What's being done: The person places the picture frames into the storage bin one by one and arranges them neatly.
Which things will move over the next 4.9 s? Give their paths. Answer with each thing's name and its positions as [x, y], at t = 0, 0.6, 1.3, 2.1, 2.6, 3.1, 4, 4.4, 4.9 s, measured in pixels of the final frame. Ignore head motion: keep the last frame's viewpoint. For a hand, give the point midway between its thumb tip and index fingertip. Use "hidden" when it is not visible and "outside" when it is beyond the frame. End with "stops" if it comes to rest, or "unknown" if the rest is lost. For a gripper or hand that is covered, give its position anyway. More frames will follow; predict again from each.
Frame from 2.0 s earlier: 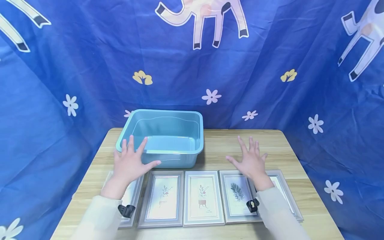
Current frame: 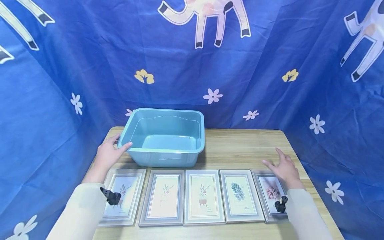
gray picture frame with pink flower print: [274, 195] [274, 195] [274, 195] [274, 195] [275, 194] [276, 193] [281, 186] [281, 182] [283, 177]
right hand: [262, 154] [269, 162] [273, 172] [273, 174] [274, 174] [275, 172] [282, 162] [283, 156] [285, 152]

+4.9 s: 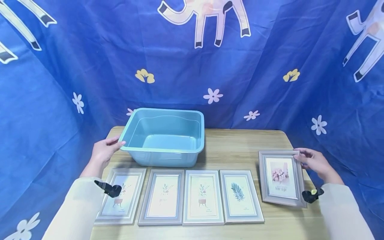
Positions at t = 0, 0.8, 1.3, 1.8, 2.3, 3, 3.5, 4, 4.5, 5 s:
gray picture frame with pink flower print: [281, 178] [280, 157] [269, 144] [254, 132] [239, 123] [219, 111] [205, 111] [200, 117] [199, 121] [197, 125]
right hand: [285, 153] [289, 138] [280, 129] [266, 122] [252, 117] [232, 107] [213, 108] [201, 114] [196, 119] [192, 122]

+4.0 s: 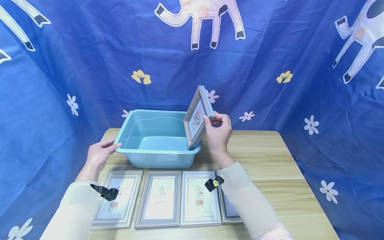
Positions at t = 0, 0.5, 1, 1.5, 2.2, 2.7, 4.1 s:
gray picture frame with pink flower print: [198, 117] [196, 122] [195, 125] [194, 129] [195, 131] stops
right hand: [199, 115] [193, 120] [189, 123] [186, 128] [185, 132] [185, 135] [184, 137]

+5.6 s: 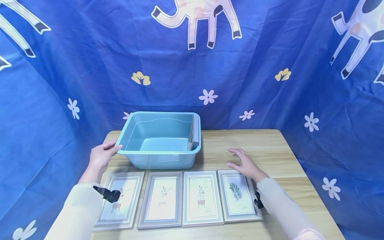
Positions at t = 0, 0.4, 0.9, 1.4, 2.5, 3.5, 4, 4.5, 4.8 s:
light picture frame with green leaf print: [238, 195] [238, 195] [238, 195] [238, 195] [238, 194] [240, 185] [242, 181] [242, 175] [241, 171]
right hand: [218, 157] [229, 160] [235, 166] [236, 172] [237, 172] [243, 160] [246, 157] [246, 151] [245, 148]

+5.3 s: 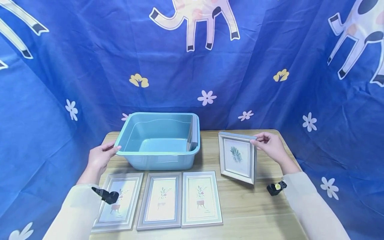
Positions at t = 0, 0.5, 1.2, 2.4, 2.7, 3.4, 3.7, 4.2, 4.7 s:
light picture frame with green leaf print: [237, 157] [232, 140] [226, 117] [194, 107] [189, 112] [183, 125] [181, 129] [182, 131] [185, 133]
right hand: [243, 140] [242, 130] [238, 113] [201, 104] [193, 110] [180, 124] [176, 129] [173, 135] [173, 140]

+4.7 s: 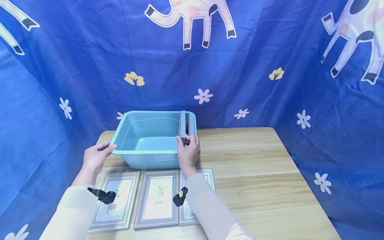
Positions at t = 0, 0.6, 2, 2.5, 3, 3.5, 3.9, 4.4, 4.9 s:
right hand: [170, 138] [171, 140] [172, 140] [173, 139] [174, 140] [176, 139] [181, 144] [189, 153] [196, 163]

